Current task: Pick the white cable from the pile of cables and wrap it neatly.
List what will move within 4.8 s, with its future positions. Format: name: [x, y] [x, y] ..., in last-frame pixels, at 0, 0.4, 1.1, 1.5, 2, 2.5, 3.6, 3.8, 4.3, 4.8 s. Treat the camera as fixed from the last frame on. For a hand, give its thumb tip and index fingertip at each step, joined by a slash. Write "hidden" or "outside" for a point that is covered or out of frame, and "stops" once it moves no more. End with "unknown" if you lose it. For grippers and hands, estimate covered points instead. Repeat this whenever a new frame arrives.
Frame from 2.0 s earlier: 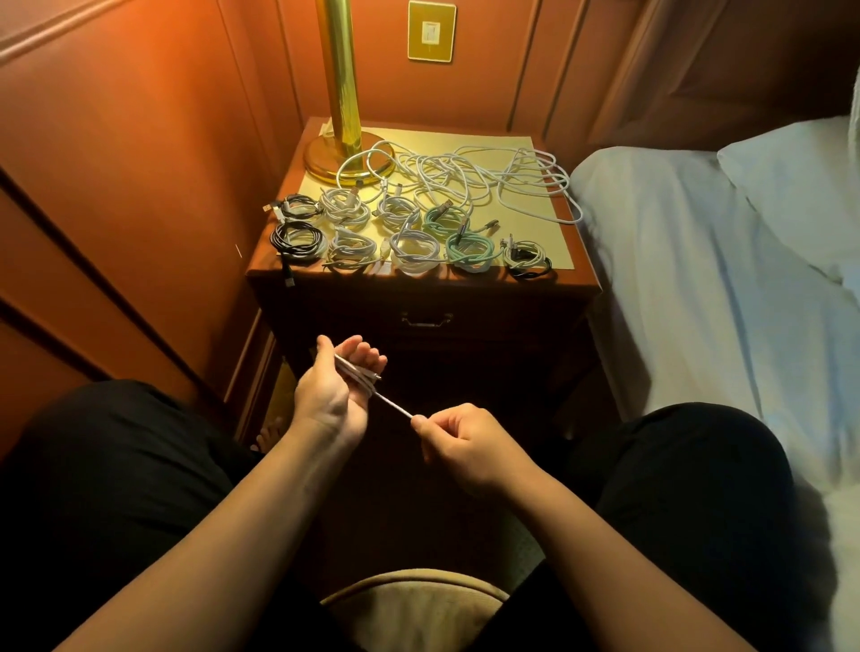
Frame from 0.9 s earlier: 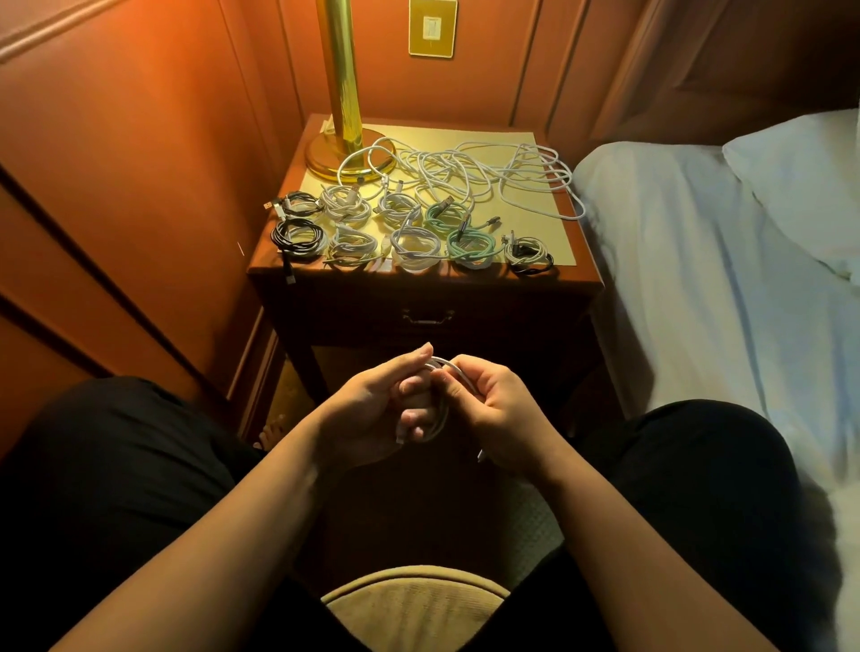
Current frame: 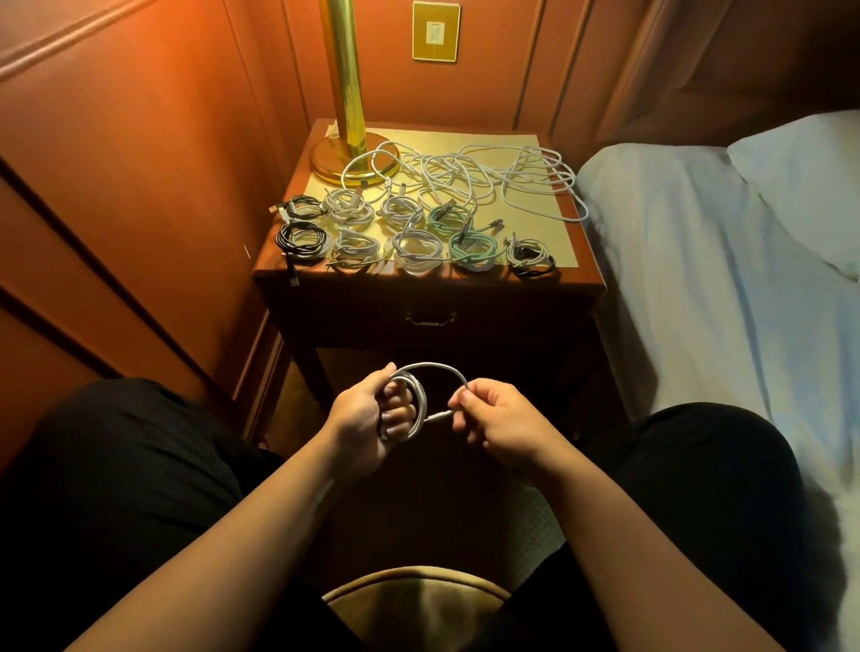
short white cable: [410, 402] [423, 408] [432, 408] [430, 401] [424, 402] [423, 404] [437, 370] [440, 366] [432, 377] [438, 334]
left hand: [391, 366]/[387, 395] [406, 372]/[400, 402] [417, 368]/[415, 413] [413, 360]/[411, 402] [413, 359]/[403, 398] [418, 359]/[421, 402] [437, 405]/[432, 402] [430, 384]/[432, 392] [442, 400]/[444, 392] [423, 325]/[419, 320]
right hand: [461, 391]/[448, 410] [437, 401]/[423, 418] [423, 449]/[431, 416] [418, 448]/[422, 452] [410, 457]/[422, 458] [425, 399]/[422, 406] [448, 367]/[437, 380] [452, 366]/[440, 378] [445, 371]/[426, 382] [455, 332]/[437, 346]

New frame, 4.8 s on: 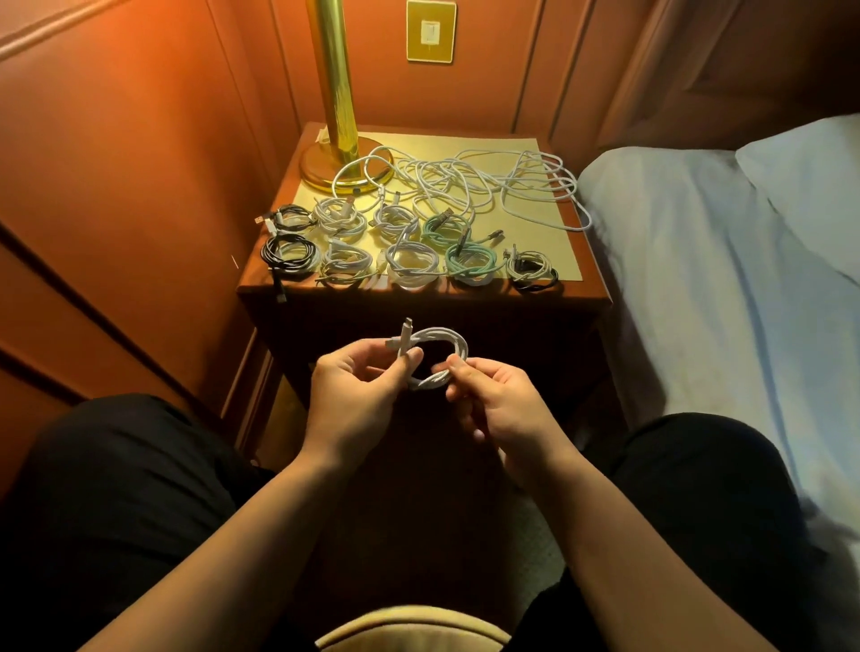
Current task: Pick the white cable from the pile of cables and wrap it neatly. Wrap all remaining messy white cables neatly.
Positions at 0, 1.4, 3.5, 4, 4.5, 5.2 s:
short white cable: [434, 356] [451, 224] stops
long white cable: [466, 180] [466, 180] hidden [742, 124] [743, 314] [490, 415]
left hand: [417, 352]/[413, 346] [418, 150]/[393, 157] unknown
right hand: [452, 357]/[433, 373] [469, 167]/[518, 146] unknown

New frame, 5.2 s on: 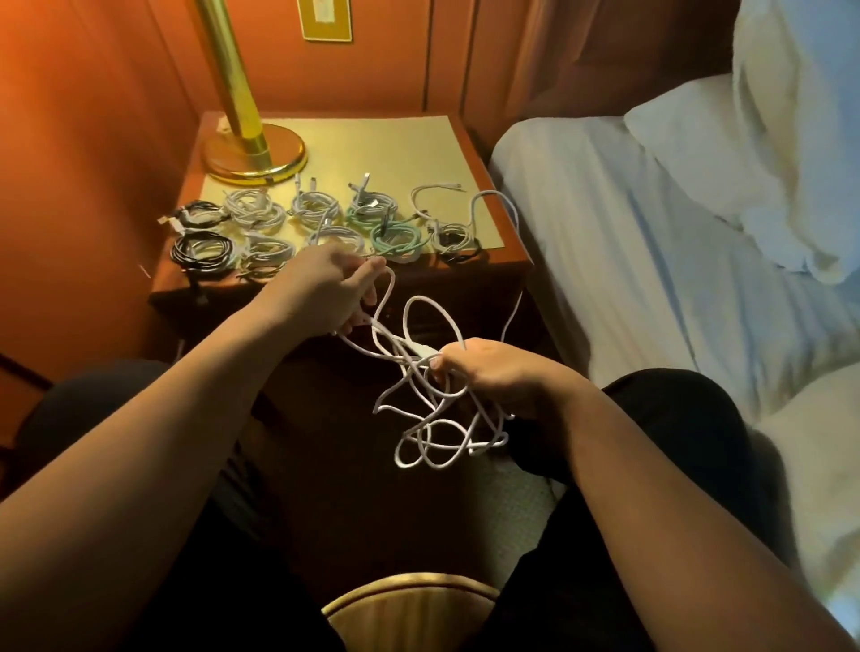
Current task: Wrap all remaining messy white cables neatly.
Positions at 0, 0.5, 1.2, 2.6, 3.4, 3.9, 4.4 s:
long white cable: [433, 383] [400, 402] [396, 408] [424, 369] [381, 328] [391, 318] [407, 315]
left hand: [383, 256]/[373, 298] [372, 273]/[376, 303] [408, 253]/[403, 288] [414, 247]/[397, 282] [294, 191]/[304, 220] [370, 234]/[376, 274] [390, 238]/[377, 278]
right hand: [433, 361]/[445, 385] [406, 386]/[414, 366] [463, 219]/[458, 215] [479, 196]/[494, 218] [370, 288]/[395, 319] [378, 245]/[387, 269] [387, 238]/[380, 264]

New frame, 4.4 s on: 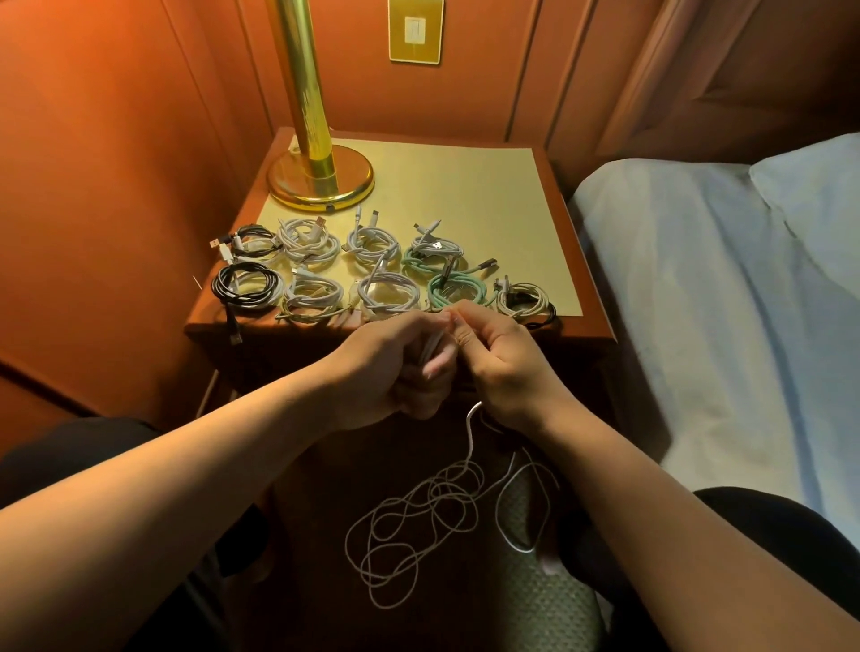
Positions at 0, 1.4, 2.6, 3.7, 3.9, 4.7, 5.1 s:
long white cable: [457, 403] [468, 390] [469, 388] [468, 357] [468, 354] [449, 360] [465, 350]
left hand: [451, 316]/[428, 370] [466, 287]/[478, 304] [467, 291]/[461, 331] [479, 300]/[465, 365] [473, 293]/[455, 346] [457, 295]/[455, 366] [477, 294]/[463, 357]
right hand: [447, 312]/[434, 340] [442, 317]/[433, 358] [455, 316]/[442, 356] [490, 300]/[498, 324] [471, 294]/[459, 332] [460, 334]/[460, 372] [477, 303]/[470, 337]

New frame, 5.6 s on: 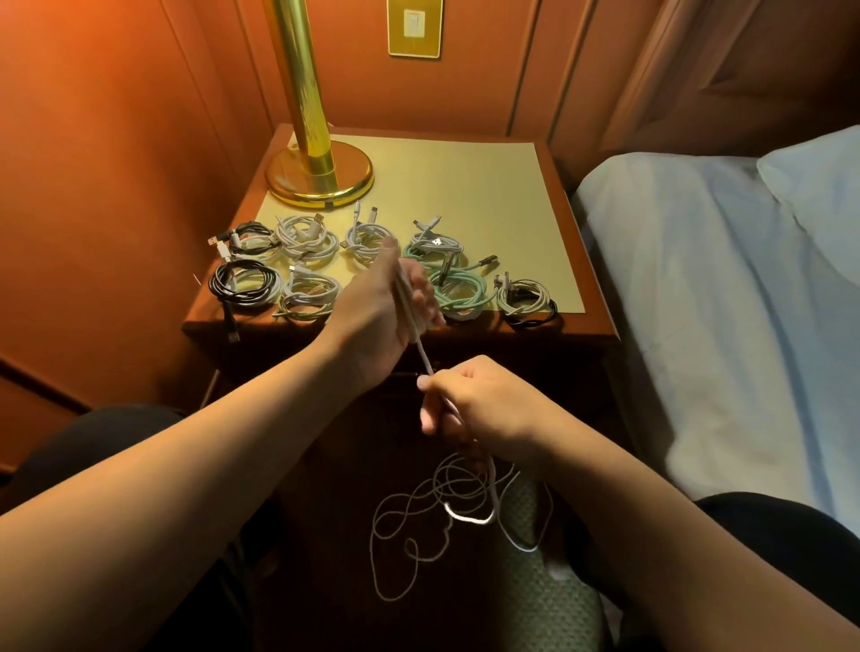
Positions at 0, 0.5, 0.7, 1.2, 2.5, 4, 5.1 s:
long white cable: [415, 329] [476, 340] [474, 332] [415, 319] [417, 307] [415, 326] [438, 367]
left hand: [392, 239]/[423, 285] [488, 288]/[465, 368] [492, 287]/[464, 354] [387, 237]/[405, 273] [380, 235]/[414, 266] [407, 262]/[406, 289] [462, 293]/[432, 328]
right hand: [417, 374]/[425, 434] [491, 323]/[503, 329] [500, 302]/[509, 306] [427, 345]/[443, 408] [437, 354]/[444, 424] [439, 378]/[447, 441] [451, 320]/[431, 364]

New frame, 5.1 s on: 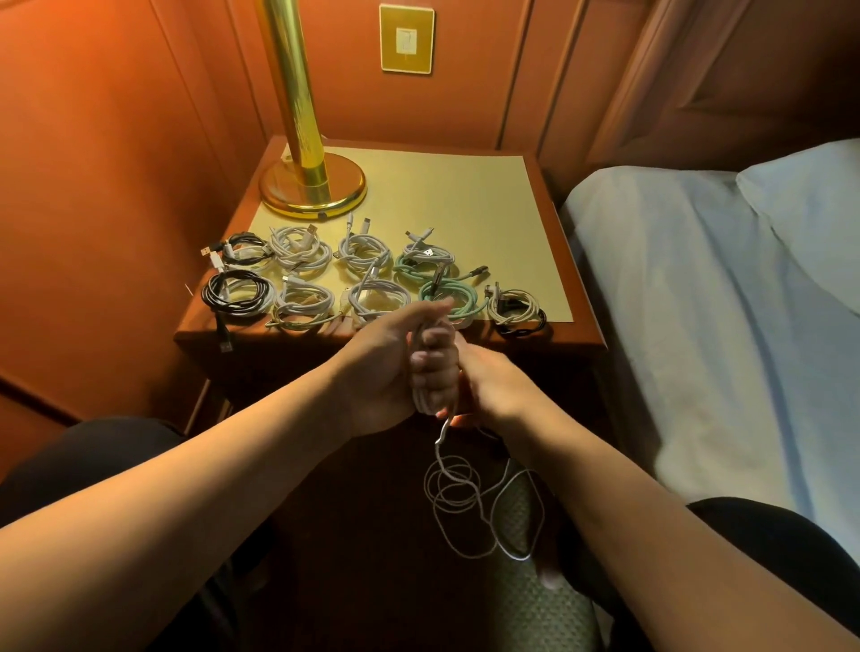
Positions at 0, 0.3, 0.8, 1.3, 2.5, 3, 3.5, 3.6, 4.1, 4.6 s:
long white cable: [430, 376] [368, 307] [437, 345] [422, 343] [436, 375] [377, 318] [425, 367] [437, 372] [450, 365] [394, 322]
left hand: [453, 304]/[424, 338] [351, 232]/[362, 257] [459, 299]/[425, 389] [412, 259]/[420, 302] [478, 315]/[437, 362] [352, 237]/[381, 272] [457, 291]/[455, 367] [463, 294]/[470, 371] [456, 281]/[461, 335] [387, 238]/[409, 293]
right hand: [443, 329]/[423, 374] [403, 381]/[430, 446] [478, 316]/[471, 355] [442, 347]/[433, 376] [464, 312]/[442, 356] [397, 381]/[425, 443] [453, 335]/[456, 366] [465, 327]/[474, 347] [454, 366]/[459, 391] [431, 375]/[466, 435]

